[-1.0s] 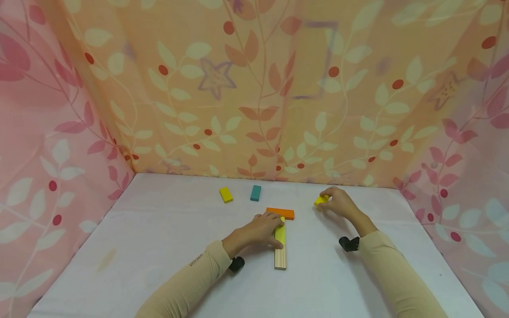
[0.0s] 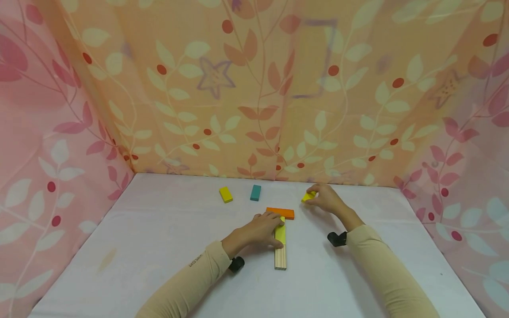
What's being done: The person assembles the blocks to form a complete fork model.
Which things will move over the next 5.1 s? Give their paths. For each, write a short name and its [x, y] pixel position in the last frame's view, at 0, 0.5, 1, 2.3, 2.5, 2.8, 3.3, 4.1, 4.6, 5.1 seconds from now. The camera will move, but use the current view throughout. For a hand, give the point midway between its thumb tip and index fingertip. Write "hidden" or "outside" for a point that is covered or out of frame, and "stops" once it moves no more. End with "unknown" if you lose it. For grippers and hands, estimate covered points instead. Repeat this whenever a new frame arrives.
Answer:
small yellow block: [309, 197] [300, 197] [294, 198] [292, 202] stops
right hand: [306, 198] [296, 198] [290, 200] [288, 204] stops

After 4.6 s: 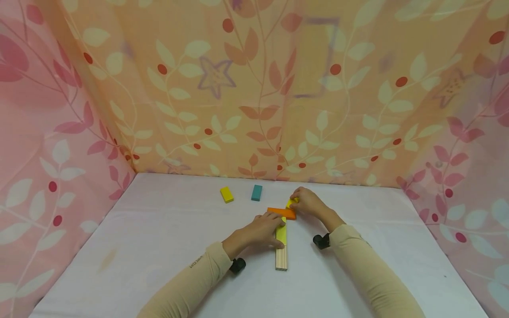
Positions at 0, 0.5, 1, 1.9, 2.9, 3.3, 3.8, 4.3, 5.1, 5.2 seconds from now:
small teal block: [257, 193] [257, 193] [257, 193] [257, 192] [257, 194] [259, 193] [262, 190] [266, 188] [275, 189] [276, 190]
right hand: [290, 205] [290, 205] [281, 196] [256, 194] [254, 196] [256, 195] [259, 192] [263, 190] [273, 191] [273, 192]

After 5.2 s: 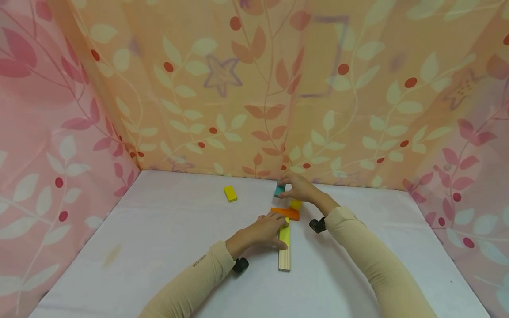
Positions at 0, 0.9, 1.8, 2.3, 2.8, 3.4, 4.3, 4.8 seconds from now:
small teal block: [280, 190] [284, 197] [284, 200] stops
right hand: [277, 192] [281, 199] [282, 203] stops

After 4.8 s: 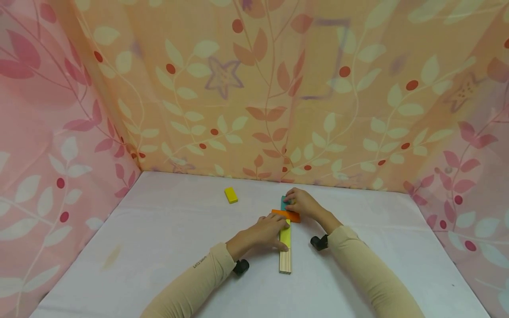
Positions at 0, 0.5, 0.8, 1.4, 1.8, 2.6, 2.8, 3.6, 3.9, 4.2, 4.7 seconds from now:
left hand: [288, 240] [288, 240] [289, 240] [286, 236] [273, 225] [244, 199] [238, 195] [230, 193] stops
right hand: [284, 206] [284, 208] [286, 210] [290, 220] [286, 228] [282, 240] stops

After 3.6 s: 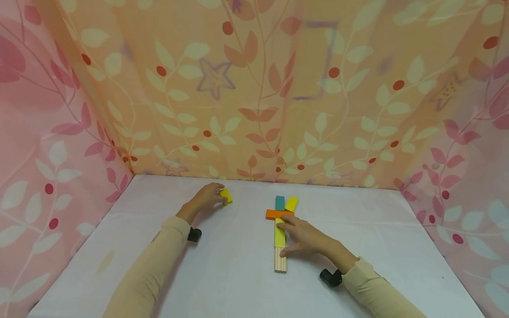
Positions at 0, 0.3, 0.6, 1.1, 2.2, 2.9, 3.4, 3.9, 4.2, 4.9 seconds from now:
small yellow block: [226, 196] [226, 196] [226, 196] [226, 196] [232, 193] [248, 193] [259, 194] [265, 197] [268, 199] [269, 201]
left hand: [224, 195] [226, 196] [226, 197] [226, 197] [232, 194] [249, 195] [259, 196] [266, 199] [269, 201] [270, 202]

